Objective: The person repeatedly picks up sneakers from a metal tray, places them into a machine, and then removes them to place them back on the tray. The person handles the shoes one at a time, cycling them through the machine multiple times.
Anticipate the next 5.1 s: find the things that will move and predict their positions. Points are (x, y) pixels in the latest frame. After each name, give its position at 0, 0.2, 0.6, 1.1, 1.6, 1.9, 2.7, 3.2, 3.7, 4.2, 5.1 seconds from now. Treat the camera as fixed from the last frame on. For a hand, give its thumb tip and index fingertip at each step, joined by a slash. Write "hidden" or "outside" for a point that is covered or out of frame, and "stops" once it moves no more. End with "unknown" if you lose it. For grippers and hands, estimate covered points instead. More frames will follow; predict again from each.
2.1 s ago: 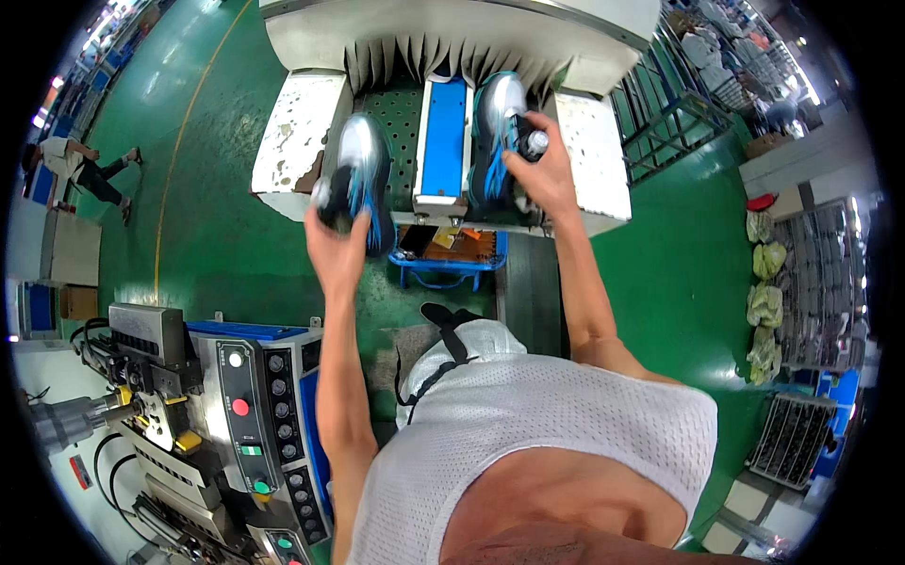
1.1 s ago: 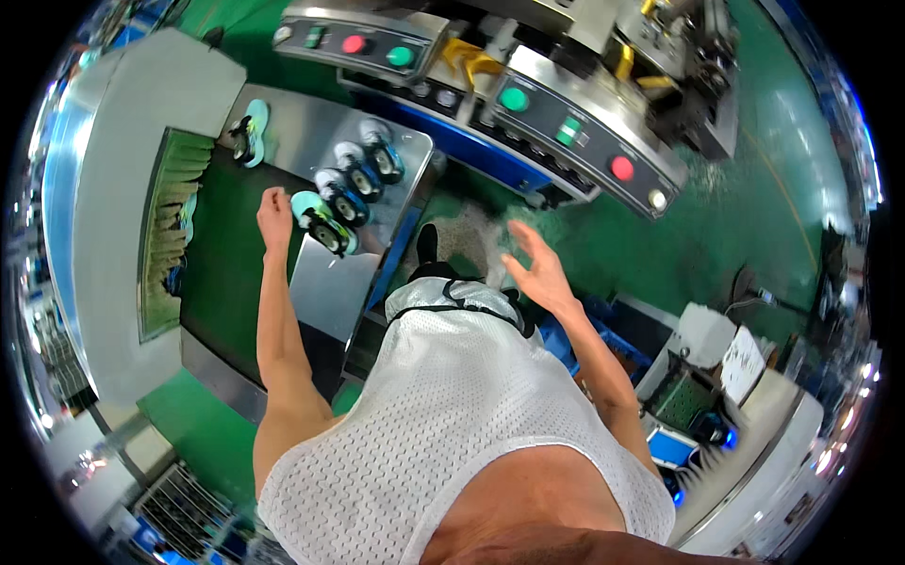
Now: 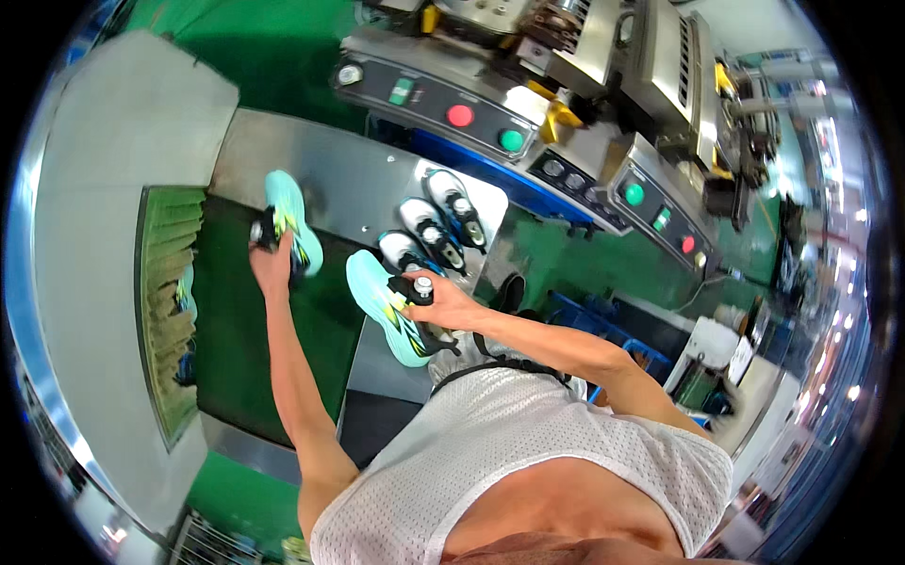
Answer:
mint green sneaker: (290, 223) (365, 244) (504, 321) (719, 392) (749, 374) (749, 374) (749, 374) (749, 374) (749, 374) (749, 374) hidden
mint green sneaker: (392, 307) (477, 284) (621, 426) (665, 494) (723, 474) hidden hidden hidden hidden hidden hidden
mint green sneaker: (185, 290) (185, 290) (185, 290) (185, 290) (185, 290) (185, 290) (114, 316) (172, 335) (111, 286) outside hidden
left hand: (288, 231)/(264, 226) (349, 266)/(320, 246) (453, 323)/(460, 274) (694, 400)/(714, 367) (704, 405)/(730, 373) (308, 255)/(301, 251) (97, 329)/(88, 329) (148, 347)/(139, 344) (46, 252)/(50, 206) unknown
right hand: (406, 314)/(407, 279) (481, 300)/(483, 263) (573, 401)/(599, 377) (650, 476)/(650, 487) (723, 446)/(732, 453) (477, 216)/(488, 167) (422, 238)/(442, 225) (204, 249)/(214, 223) (71, 227)/(90, 237) unknown

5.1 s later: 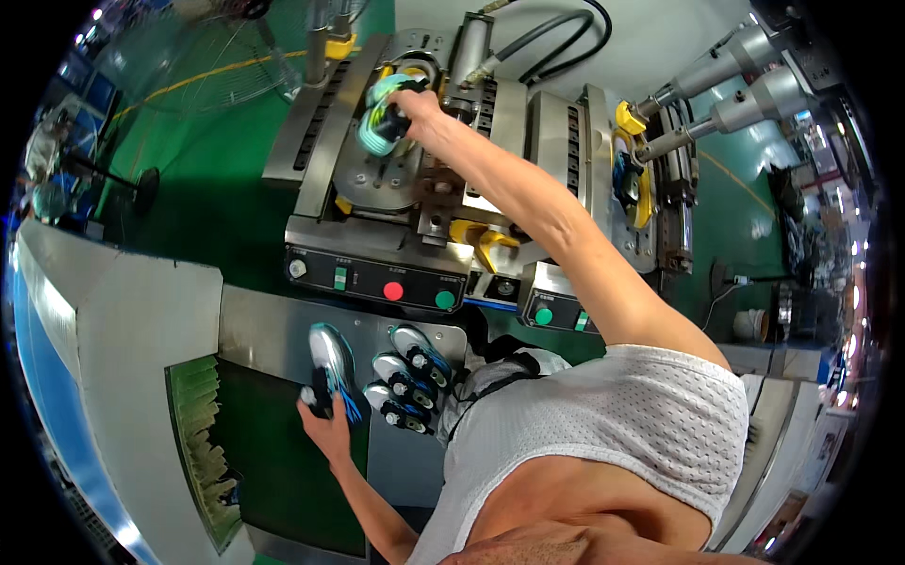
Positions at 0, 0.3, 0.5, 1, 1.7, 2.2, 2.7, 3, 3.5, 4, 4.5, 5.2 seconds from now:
silver and blue sneaker: (396, 408) (396, 408) (396, 408) (396, 408) (349, 371) (237, 343) stops
silver and blue sneaker: (404, 381) (404, 381) (404, 381) (404, 381) (381, 368) (258, 340) stops
silver and blue sneaker: (421, 356) (421, 356) (421, 356) (421, 356) (405, 360) (284, 332) stops
mint green sneaker: (386, 114) (410, 105) (419, 92) (399, 126) (399, 126) hidden hidden hidden hidden hidden hidden hidden
silver and blue sneaker: (332, 371) (374, 466) (384, 457) stops
silver and blue sneaker: (227, 499) (227, 499) (227, 499) (227, 499) (227, 499) (227, 499) (243, 488) (268, 472) (428, 424) (667, 357) (680, 347) (594, 172)
silver and blue sneaker: (626, 181) (626, 181) (626, 181) (626, 181) (626, 181) (626, 181) (626, 181) (626, 181) (626, 181) (626, 181) (587, 185) (414, 425)
left hand: (335, 396)/(308, 392) (383, 469)/(364, 477) (400, 451)/(383, 461) (404, 458)/(379, 471) (366, 387)/(340, 373) (239, 374)/(229, 367) (240, 496)/(236, 500) (282, 475)/(275, 475) (452, 411)/(440, 388) (608, 233)/(597, 205) (584, 178)/(569, 174) (402, 441)/(378, 433)
right hand: (390, 100)/(402, 102) (399, 106)/(426, 101) (405, 89)/(418, 91) (445, 309)/(422, 276) (403, 360)/(413, 361) (297, 328)/(313, 318) (524, 375)/(529, 359) (460, 401)/(463, 380) (449, 418)/(446, 386) (648, 374)/(639, 356) (663, 373)/(658, 358) (581, 176)/(590, 179)

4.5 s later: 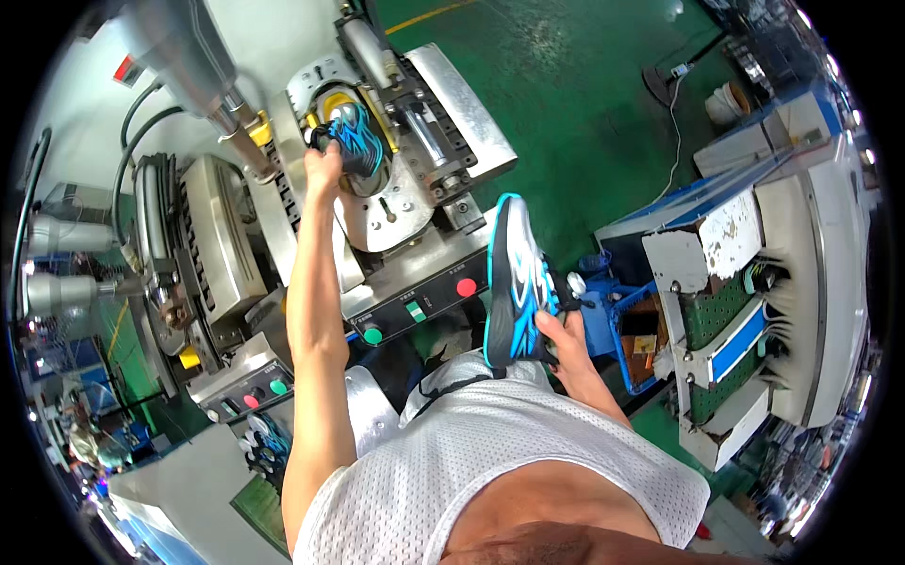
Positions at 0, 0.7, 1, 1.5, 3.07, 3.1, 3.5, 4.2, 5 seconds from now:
silver and blue sneaker: (388, 483) (388, 483) (388, 483) (384, 473) (729, 339) (732, 338) (730, 342) hidden hidden
silver and blue sneaker: (520, 282) (361, 115) (357, 114) (362, 121) stops
silver and blue sneaker: (353, 141) (371, 451) (365, 429) (365, 425) (726, 408) (728, 403) (743, 412) hidden hidden
silver and blue sneaker: hidden hidden hidden (290, 500) (290, 500) (290, 500) (290, 500) (290, 500) (324, 484)
left hand: (342, 140)/(333, 146) (373, 467)/(358, 467) (379, 425)/(371, 440) (402, 469)/(397, 482) (709, 339)/(722, 311) (714, 337)/(726, 309) (574, 388)/(579, 366) (326, 490)/(314, 487) (332, 494)/(320, 497)
right hand: (541, 313)/(542, 281) (356, 130)/(373, 120) (347, 132)/(356, 105) (389, 356)/(351, 341) (718, 398)/(727, 402) (722, 394)/(731, 399) (659, 380)/(675, 360) (443, 395)/(444, 375) (403, 414)/(403, 401)

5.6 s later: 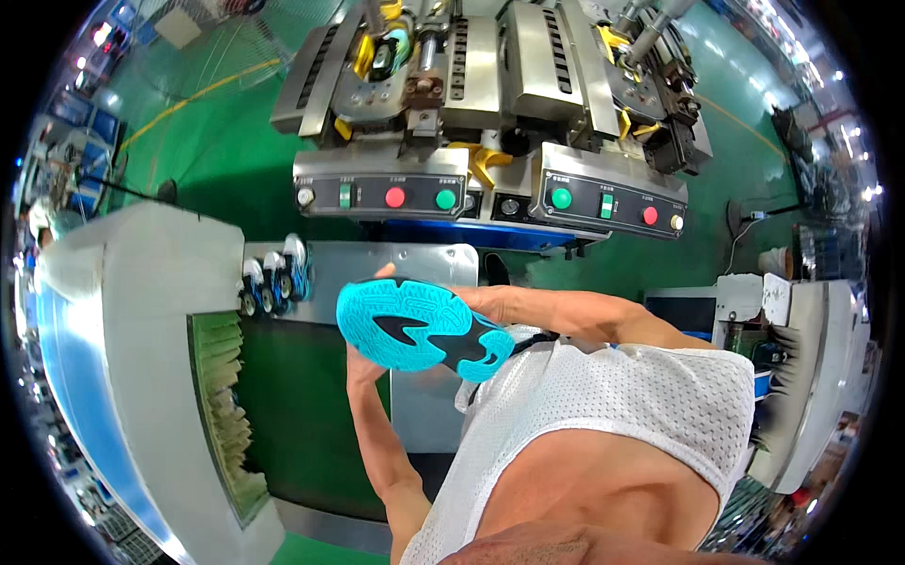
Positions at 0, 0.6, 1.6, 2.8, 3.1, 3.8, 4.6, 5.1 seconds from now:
mint green sneaker: (387, 52) (393, 48) (370, 294) (409, 351) stops
silver and blue sneaker: (423, 329) (560, 131) (396, 59) (367, 76) hidden hidden hidden hidden
silver and blue sneaker: hidden hidden hidden hidden hidden (268, 436) (403, 330) (636, 226)
left hand: (409, 323)/(387, 281) (387, 69)/(364, 55) (378, 316)/(350, 314) (367, 377)/(356, 372) (265, 442)/(254, 445) (262, 445)/(254, 447) (432, 337)/(416, 313) (588, 169)/(584, 138)
right hand: (435, 294)/(410, 321) (603, 164)/(558, 141) (384, 59)/(404, 55) (451, 214)/(430, 181) (516, 260)/(498, 232) (564, 304)/(568, 282) (434, 359)/(431, 324) (654, 249)/(635, 230)

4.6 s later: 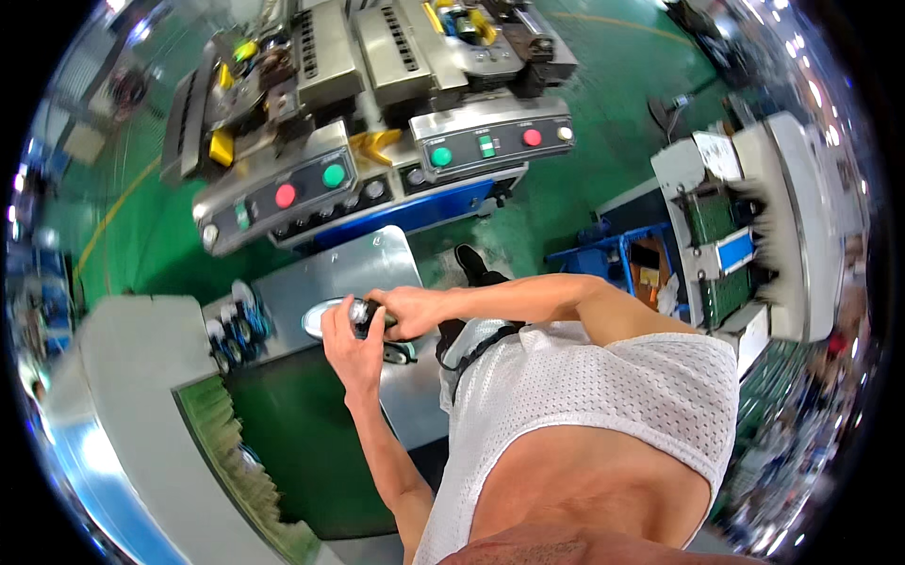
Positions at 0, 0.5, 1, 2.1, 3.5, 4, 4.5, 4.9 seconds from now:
mint green sneaker: (397, 353) (397, 353) (397, 353) (397, 353) (365, 340) (375, 364) (383, 367) (383, 367)
silver and blue sneaker: (461, 21) (461, 21) (451, 42) (378, 297) (378, 275) (342, 276) (304, 287) (301, 287)
silver and blue sneaker: (348, 318) (600, 81) (613, 103) (471, 15) hidden hidden hidden hidden
silver and blue sneaker: hidden hidden hidden hidden (244, 449) (244, 449) (252, 446) (262, 429)
left hand: (375, 313)/(350, 295) (466, 98)/(452, 73) (458, 48)/(434, 34) (387, 309)/(361, 320) (402, 349)/(370, 355) (409, 373)/(378, 380) (260, 445)/(251, 455) (276, 426)/(269, 438)
right hand: (390, 336)/(377, 304) (564, 146)/(544, 140) (609, 151)/(598, 147) (457, 38)/(472, 38) (388, 285)/(384, 257) (354, 287)/(343, 261) (314, 299)/(303, 274) (310, 298)/(298, 274)

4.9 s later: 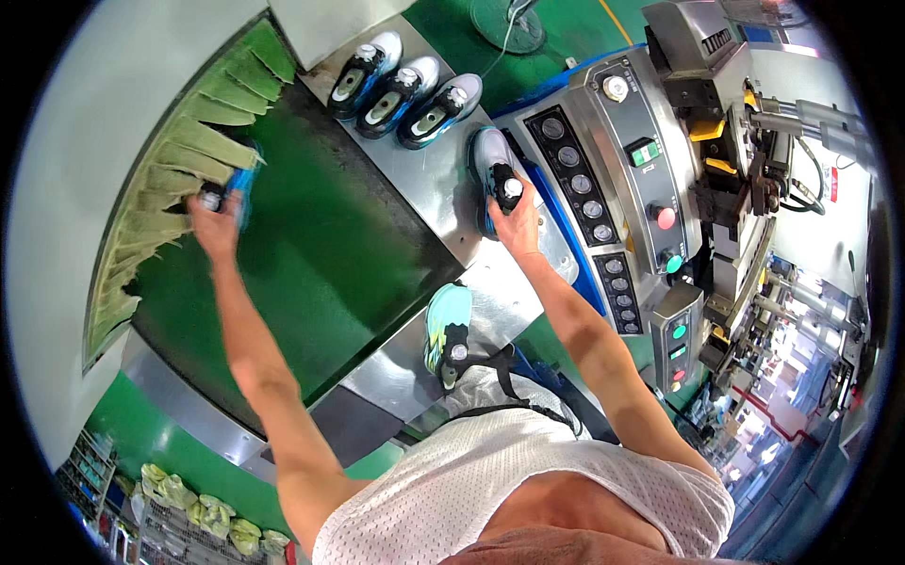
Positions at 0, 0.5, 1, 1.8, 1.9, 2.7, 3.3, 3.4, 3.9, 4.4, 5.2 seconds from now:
mint green sneaker: (448, 333) (448, 333) (448, 333) (437, 334) (425, 350) (426, 357) stops
silver and blue sneaker: (496, 177) (516, 229) (520, 235) (525, 243) (525, 243) (525, 243) (525, 243) (525, 243) (525, 243) (525, 243) (524, 265)
silver and blue sneaker: hidden hidden hidden hidden hidden (695, 92) (725, 138) (669, 157) (448, 290) (443, 275) (435, 294)
silver and blue sneaker: (229, 191) (442, 344) (692, 349) (714, 350) (716, 347) (740, 333) (768, 245) (752, 177) (671, 91) (728, 130) (728, 130)
left hand: (235, 194)/(208, 190) (405, 339)/(392, 309) (595, 290)/(611, 257) (428, 340)/(400, 325) (416, 350)/(387, 337) (685, 104)/(691, 74) (715, 155)/(717, 114) (660, 185)/(653, 141) (455, 308)/(421, 308) (465, 298)/(437, 298) (451, 313)/(414, 297)
right hand: (492, 199)/(519, 173) (514, 277)/(539, 237) (646, 352)/(636, 308) (711, 366)/(689, 324) (705, 364)/(683, 324) (714, 361)/(704, 329) (750, 252)/(739, 236) (746, 173)/(736, 166) (656, 77)/(668, 93) (661, 203)/(693, 174) (527, 268)/(532, 257)

